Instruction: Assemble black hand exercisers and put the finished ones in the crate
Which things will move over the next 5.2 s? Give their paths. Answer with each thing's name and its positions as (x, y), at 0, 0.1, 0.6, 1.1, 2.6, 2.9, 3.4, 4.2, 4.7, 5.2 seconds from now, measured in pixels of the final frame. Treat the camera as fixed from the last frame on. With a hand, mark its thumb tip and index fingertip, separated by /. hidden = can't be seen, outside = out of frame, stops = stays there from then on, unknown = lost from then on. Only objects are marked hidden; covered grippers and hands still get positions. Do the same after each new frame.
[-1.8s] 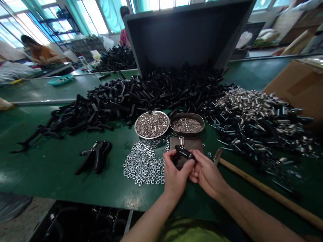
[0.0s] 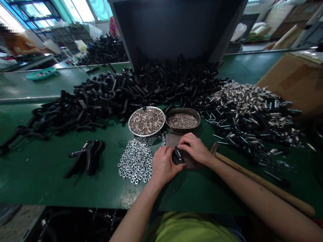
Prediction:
hammer with wooden handle: (256, 178) (256, 178) (256, 178) (256, 178) (256, 178) (256, 178) (260, 178) (231, 151) (257, 180) (230, 159)
black hand exerciser body with spring: (178, 156) (178, 156) (179, 157) (178, 155) (176, 158) (183, 150) (184, 158) (184, 158) (180, 153) (186, 160)
left hand: (183, 164)/(175, 153) (183, 164)/(175, 153) (183, 164)/(177, 149) (184, 160)/(177, 146) (168, 145)/(178, 149) (184, 155)/(183, 145) (191, 169)/(184, 153) (190, 169)/(183, 154) (191, 162)/(178, 151) (184, 154)/(186, 160)
right hand: (179, 146)/(181, 148) (177, 145)/(179, 148) (179, 138)/(180, 141) (182, 124)/(182, 124) (181, 150)/(183, 149) (188, 150)/(184, 148) (215, 157)/(213, 150) (219, 161)/(207, 149) (226, 162)/(224, 152) (191, 148)/(185, 148)

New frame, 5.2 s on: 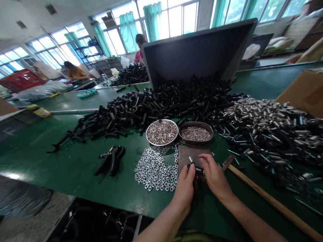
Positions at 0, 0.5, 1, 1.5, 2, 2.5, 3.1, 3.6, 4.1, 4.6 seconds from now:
black hand exerciser body with spring: (197, 171) (199, 165) (207, 172) (202, 166) (205, 178) (201, 179) (199, 185) (195, 172) stops
black hooked plastic handle: hidden hidden (134, 117) (148, 139) (187, 165) (185, 168) (189, 181) (182, 172) stops
left hand: (195, 164)/(197, 171) (194, 159)/(200, 167) (139, 117)/(143, 116) (155, 136)/(153, 133) (209, 180)/(194, 161) (204, 181)/(186, 151) (206, 195)/(194, 164) (171, 143)/(171, 141) (165, 138)/(166, 139) (163, 136)/(164, 137)
right hand: (202, 160)/(197, 160) (198, 162)/(195, 158) (203, 164)/(201, 167) (201, 157)/(197, 159) (204, 166)/(200, 170) (208, 167)/(200, 169) (195, 171)/(194, 176) (182, 142)/(181, 145) (171, 133)/(169, 135) (176, 133)/(173, 131)

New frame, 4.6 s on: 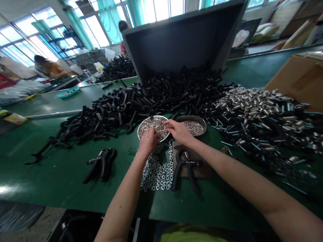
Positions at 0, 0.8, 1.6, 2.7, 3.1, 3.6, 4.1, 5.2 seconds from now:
hammer with wooden handle: (224, 151) (224, 151) (267, 188) (218, 177) (229, 170) (266, 190) (224, 161) hidden
black hooked plastic handle: (177, 169) (177, 171) (180, 163) (178, 163) (179, 163) (180, 159) (196, 169) (196, 174)
left hand: (155, 134)/(157, 135) (181, 159)/(180, 161) (186, 167)/(186, 163) (178, 172)/(180, 163) (178, 172)/(182, 163) (181, 170)/(186, 159) (198, 181)/(195, 170) (186, 133)/(186, 131)
right hand: (169, 130)/(165, 127) (184, 148)/(185, 150) (245, 176)/(244, 171) (214, 174)/(202, 161) (229, 174)/(218, 159) (240, 176)/(232, 164) (196, 132)/(195, 132) (196, 150)/(196, 152)

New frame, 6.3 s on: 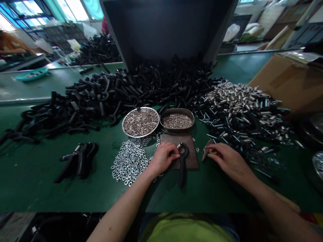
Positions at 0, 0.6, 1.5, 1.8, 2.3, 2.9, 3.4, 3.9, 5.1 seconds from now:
hammer with wooden handle: (245, 172) (221, 144) (217, 163) (210, 161) (224, 166) (236, 170) (247, 178) stops
black hand exerciser body with spring: (182, 161) (183, 161) (182, 161) (182, 160) (130, 146) (72, 160) stops
black hooked plastic handle: (182, 167) (184, 167) (183, 167) (184, 166) (131, 152) hidden hidden hidden hidden
black plastic exerciser handle: hidden hidden hidden hidden hidden hidden (165, 103) (157, 134) (146, 160)
left hand: (179, 155)/(178, 156) (179, 155)/(177, 153) (173, 163)/(170, 161) (172, 162)/(170, 161) (122, 147)/(121, 148) (127, 122)/(128, 119) (165, 106)/(166, 104) (165, 135)/(157, 140) (159, 161)/(158, 157)
right hand: (209, 154)/(206, 150) (219, 154)/(212, 140) (219, 172)/(206, 161) (212, 164)/(201, 150) unknown

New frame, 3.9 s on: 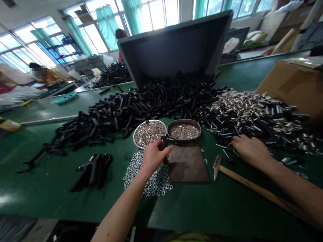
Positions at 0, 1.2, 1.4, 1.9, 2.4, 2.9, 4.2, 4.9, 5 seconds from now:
black plastic exerciser handle: (165, 146) (155, 171) (166, 179) (176, 186) (187, 182) (193, 195) (184, 184) stops
steel coil spring: hidden (194, 179) (189, 179) (194, 172) (195, 175) (199, 175) (187, 165) (178, 164) (176, 163)
adjusting screw with black knob: hidden hidden hidden hidden hidden hidden (228, 149) (186, 175) (186, 175)
left hand: (172, 146)/(165, 151) (167, 173)/(166, 168) (184, 184)/(183, 179) (188, 181)/(184, 182) (203, 187)/(197, 183) (205, 188)/(199, 193) (179, 165)/(192, 177) (179, 169)/(183, 176) (178, 169)/(181, 175)
right hand: (241, 146)/(234, 148) (190, 180)/(189, 176) (186, 182)/(185, 180) (192, 175)/(188, 170) (194, 176)/(189, 174) (277, 172)/(275, 173) (230, 149)/(227, 146) (197, 183)/(184, 179) (194, 180)/(185, 177)

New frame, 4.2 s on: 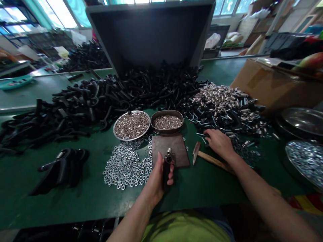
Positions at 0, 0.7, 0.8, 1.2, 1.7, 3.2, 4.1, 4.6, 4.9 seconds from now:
black plastic exerciser handle: (166, 169) (164, 170) (164, 169) (160, 167) (163, 165) (165, 158) (166, 157) (166, 158) (166, 155)
steel coil spring: (169, 152) (160, 151) (159, 151) (157, 150) (158, 150) (167, 148) (168, 150) (163, 145) (160, 143)
adjusting screw with black knob: (206, 136) (167, 160) (167, 160) (167, 163) (169, 163) (167, 162) (168, 162) (169, 161) (170, 157)
left hand: (161, 152)/(173, 163) (161, 156)/(165, 162) (160, 156)/(163, 161) (159, 155)/(162, 162) (161, 156)/(165, 161) (170, 164)/(163, 155) (170, 165)/(163, 153) (171, 163)/(163, 154) (173, 159)/(162, 151)
right hand: (207, 136)/(205, 134) (177, 166)/(165, 164) (174, 164)/(166, 162) (173, 165)/(167, 165) (172, 159)/(167, 156) (151, 125)/(150, 128) (165, 144)/(167, 147) (163, 149)/(165, 152) (167, 144)/(167, 148)

